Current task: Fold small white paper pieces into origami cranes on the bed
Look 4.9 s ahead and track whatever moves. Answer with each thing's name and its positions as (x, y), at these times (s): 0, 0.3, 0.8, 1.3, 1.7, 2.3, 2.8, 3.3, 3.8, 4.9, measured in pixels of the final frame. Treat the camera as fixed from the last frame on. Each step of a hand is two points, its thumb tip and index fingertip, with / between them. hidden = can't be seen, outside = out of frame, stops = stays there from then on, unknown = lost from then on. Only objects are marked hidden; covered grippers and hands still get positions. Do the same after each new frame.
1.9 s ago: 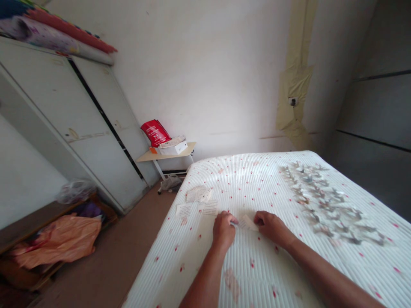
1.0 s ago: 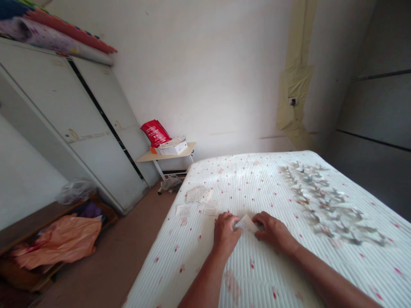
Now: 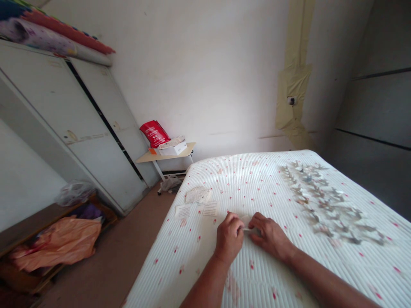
small white printed paper square: (247, 225) (245, 222) (243, 222) (244, 221) (244, 219) (243, 215) stops
left hand: (237, 231)/(245, 231) (232, 230)/(240, 228) (231, 228)/(239, 229) (236, 233)/(241, 229) (236, 223)/(237, 228) (236, 224)/(236, 224) (236, 224)/(235, 223) (235, 222)/(235, 223) (238, 225)/(244, 227) (240, 226)/(244, 228)
right hand: (257, 234)/(251, 231) (265, 231)/(250, 225) (257, 224)/(246, 220) (254, 226)/(250, 229) (251, 217)/(255, 224) (249, 217)/(253, 219) (250, 217)/(253, 218) (249, 216)/(253, 217) (251, 216)/(254, 217) (252, 220)/(256, 219)

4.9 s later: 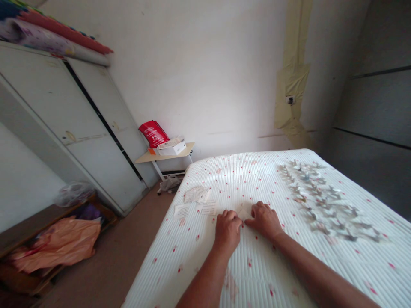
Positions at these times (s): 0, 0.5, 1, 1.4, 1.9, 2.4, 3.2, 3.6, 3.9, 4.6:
left hand: (238, 224)/(242, 227) (238, 225)/(243, 226) (238, 225)/(241, 223) (242, 221)/(239, 221) (232, 222)/(236, 219) (228, 224)/(236, 219) (233, 225)/(237, 216) stops
right hand: (251, 219)/(254, 217) (262, 217)/(258, 215) (256, 218)/(252, 221) stops

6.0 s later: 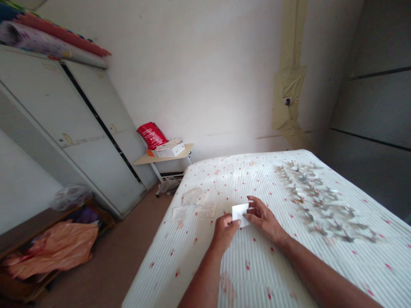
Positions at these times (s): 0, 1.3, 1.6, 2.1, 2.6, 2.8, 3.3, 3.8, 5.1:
left hand: (239, 220)/(240, 227) (236, 226)/(241, 220) (237, 227)/(241, 221) (238, 227)/(240, 221) (238, 227)/(242, 218) (240, 233)/(242, 218) (237, 232)/(241, 222) (240, 236)/(241, 221) (235, 225)/(240, 222)
right hand: (248, 214)/(248, 199) (252, 216)/(247, 209) (252, 215)/(250, 211) (249, 215)/(250, 210) (253, 221)/(245, 215) (252, 230)/(244, 222) (254, 232)/(245, 222) (254, 231)/(244, 221) (251, 227)/(245, 222)

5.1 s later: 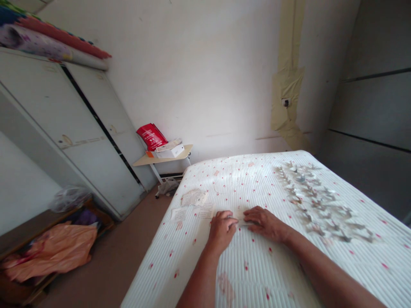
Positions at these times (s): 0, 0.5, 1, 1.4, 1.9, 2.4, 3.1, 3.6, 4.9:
small white printed paper square: (241, 221) (240, 213) stops
left hand: (234, 225)/(239, 222) (232, 215)/(232, 218) (234, 214)/(232, 215) (236, 214)/(237, 211) (234, 213)/(235, 212) (233, 214)/(234, 217) (234, 214)/(233, 217) (234, 215)/(236, 216) (236, 220)/(236, 215)
right hand: (249, 227)/(244, 223) (249, 211)/(250, 216) (250, 213)/(248, 212) (250, 212)/(248, 214) (249, 212)/(249, 215) (248, 211)/(248, 215) (250, 211)/(251, 216) (249, 212)/(246, 216) (255, 216)/(248, 213)

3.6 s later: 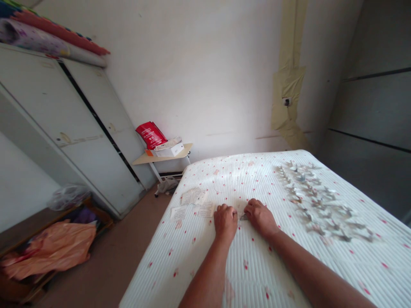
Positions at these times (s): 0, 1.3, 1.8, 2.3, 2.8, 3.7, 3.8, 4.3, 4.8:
left hand: (234, 214)/(236, 215) (236, 220)/(236, 214) (239, 217)/(235, 214) (237, 219)/(235, 214) (232, 220)/(234, 214) (237, 219)/(235, 214) (238, 218)/(235, 215) (231, 220)/(234, 215) (229, 221)/(234, 216)

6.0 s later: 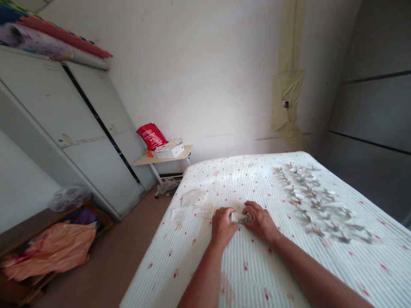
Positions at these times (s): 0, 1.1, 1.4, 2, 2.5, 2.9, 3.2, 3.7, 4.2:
small white printed paper square: (240, 216) (239, 216) (240, 218) (243, 220) (247, 221) (245, 221) (244, 219) (242, 212) (243, 211)
left hand: (233, 224)/(234, 212) (235, 217)/(234, 216) (237, 218)/(235, 207) (242, 233)/(244, 222) (242, 230)/(246, 223) (239, 232)/(247, 223) (237, 225)/(245, 223) (236, 214)/(236, 218) (237, 213)/(236, 215)
right hand: (250, 222)/(244, 215) (243, 216)/(245, 219) (245, 214)/(244, 205) (251, 217)/(250, 217) (253, 231)/(247, 220) (254, 232)/(245, 224) (253, 226)/(246, 222) (252, 211)/(254, 217) (252, 212)/(253, 212)

